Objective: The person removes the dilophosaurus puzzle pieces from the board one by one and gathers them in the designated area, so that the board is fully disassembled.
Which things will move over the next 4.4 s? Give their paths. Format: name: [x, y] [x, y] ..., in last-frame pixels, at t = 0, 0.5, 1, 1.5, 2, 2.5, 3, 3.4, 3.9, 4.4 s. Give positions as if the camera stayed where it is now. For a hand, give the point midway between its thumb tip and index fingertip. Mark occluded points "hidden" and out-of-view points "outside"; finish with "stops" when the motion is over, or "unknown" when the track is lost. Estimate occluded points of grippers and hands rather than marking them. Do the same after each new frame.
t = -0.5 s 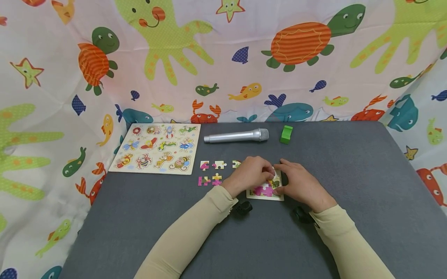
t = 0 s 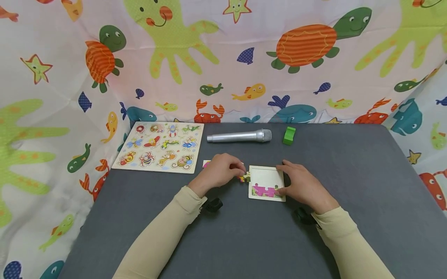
orange and green puzzle piece: [245, 177] [234, 178] [237, 178] [236, 179] [238, 179] hidden hidden hidden hidden hidden
left hand: [246, 171] [235, 173] [237, 174] [238, 174] [241, 176] [260, 185] [260, 188] [261, 189] [261, 189] [260, 185]

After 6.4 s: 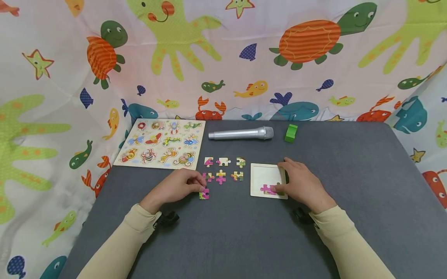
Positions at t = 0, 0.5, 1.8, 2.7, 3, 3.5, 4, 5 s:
mostly pink edge puzzle piece: [268, 190] [268, 190] [268, 190] [272, 190] [272, 190] [272, 190] [271, 189] [250, 185]
left hand: [207, 187] [208, 186] [269, 187] [269, 190] [269, 188] [269, 188] [269, 185] [251, 178]

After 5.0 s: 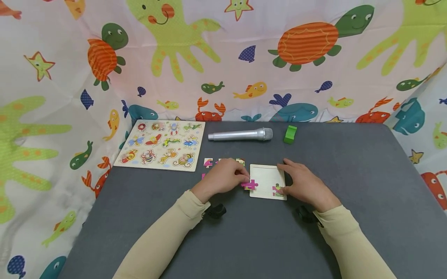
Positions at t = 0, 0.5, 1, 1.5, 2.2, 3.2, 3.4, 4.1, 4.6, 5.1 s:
mostly pink edge puzzle piece: [249, 185] [222, 191] [220, 194] [220, 194] hidden [218, 193] stops
green and pink corner puzzle piece: [278, 190] [278, 190] [278, 190] [278, 190] [278, 190] [280, 190] [280, 190] [279, 190] [278, 190] [241, 189]
left hand: [250, 179] [223, 186] [221, 188] [222, 189] [263, 188] [281, 186] [279, 185] [280, 183] [280, 181] [244, 181]

